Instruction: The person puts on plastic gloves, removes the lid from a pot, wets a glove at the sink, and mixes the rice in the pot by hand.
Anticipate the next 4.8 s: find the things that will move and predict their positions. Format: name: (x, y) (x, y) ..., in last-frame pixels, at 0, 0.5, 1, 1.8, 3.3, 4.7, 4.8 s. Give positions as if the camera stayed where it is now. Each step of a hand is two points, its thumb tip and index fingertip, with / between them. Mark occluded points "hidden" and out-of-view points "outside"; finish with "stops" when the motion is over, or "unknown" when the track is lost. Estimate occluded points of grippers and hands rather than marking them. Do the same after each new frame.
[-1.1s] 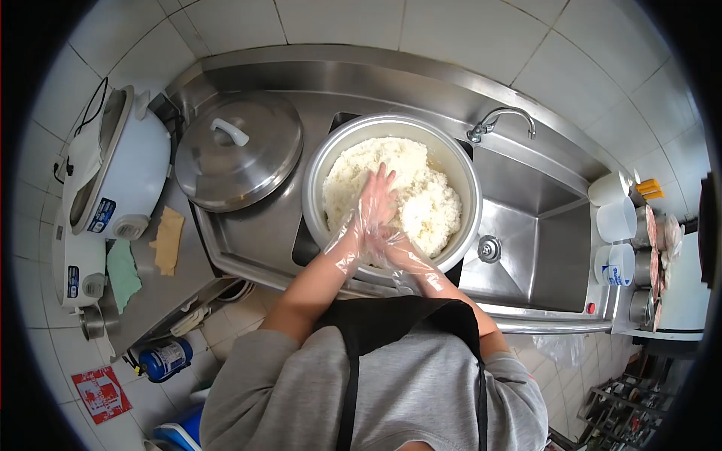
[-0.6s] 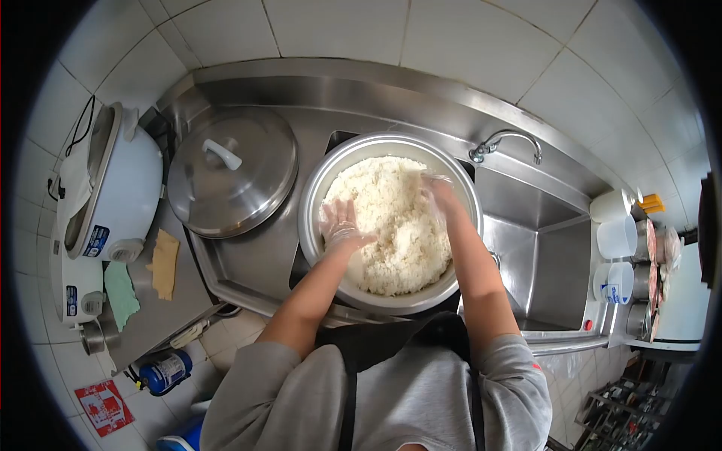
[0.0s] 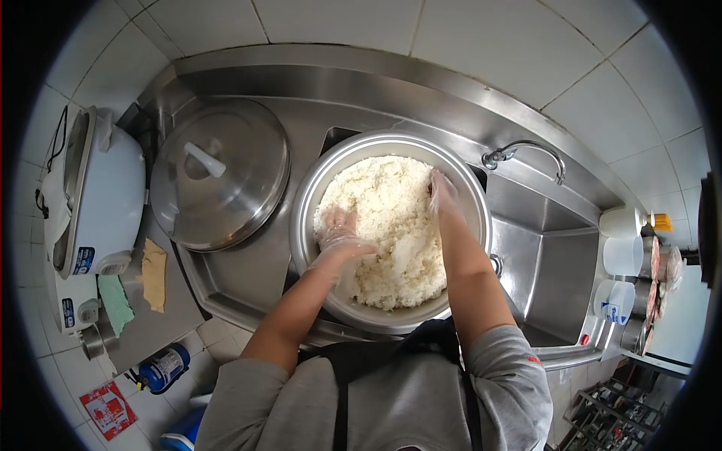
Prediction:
cooked white rice: (385, 231) (383, 230) (381, 232) (389, 244) (393, 243) (397, 270) (397, 271)
left hand: (373, 250)/(351, 211) (374, 251)/(354, 212) (376, 253)/(355, 212) (372, 241)/(343, 200) (394, 281)/(393, 261) (411, 256)/(415, 244) (411, 258)/(415, 247)
right hand: (435, 172)/(431, 171) (427, 167)/(421, 165) (387, 166)/(396, 165) (392, 241)/(407, 204) (400, 289)/(408, 262) (421, 285)/(419, 253) (420, 285)/(421, 260)

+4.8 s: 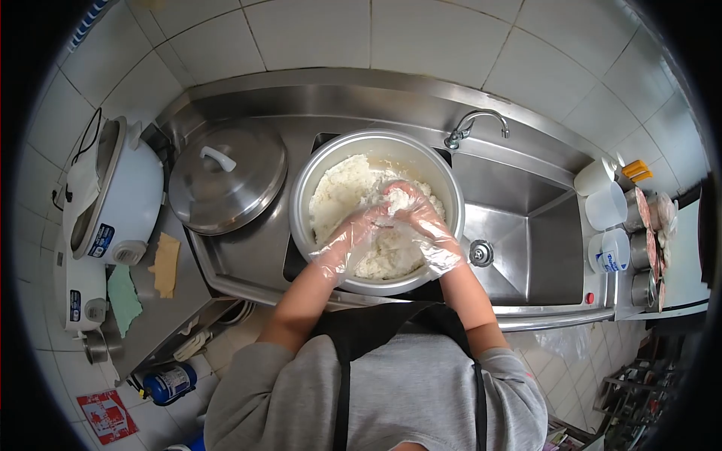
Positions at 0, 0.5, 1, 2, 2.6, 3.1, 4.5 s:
left hand: (385, 205)/(391, 205) (377, 188)/(382, 191) (369, 189)/(377, 192) (393, 244)/(382, 212) (409, 251)/(406, 209) (403, 244)/(394, 220) (389, 209)/(389, 206)
right hand: (392, 217)/(388, 194) (382, 204)/(386, 181) (379, 200)/(387, 195) (411, 230)/(417, 210) (414, 188)/(422, 186) (416, 200)/(415, 190) (397, 212)/(401, 198)

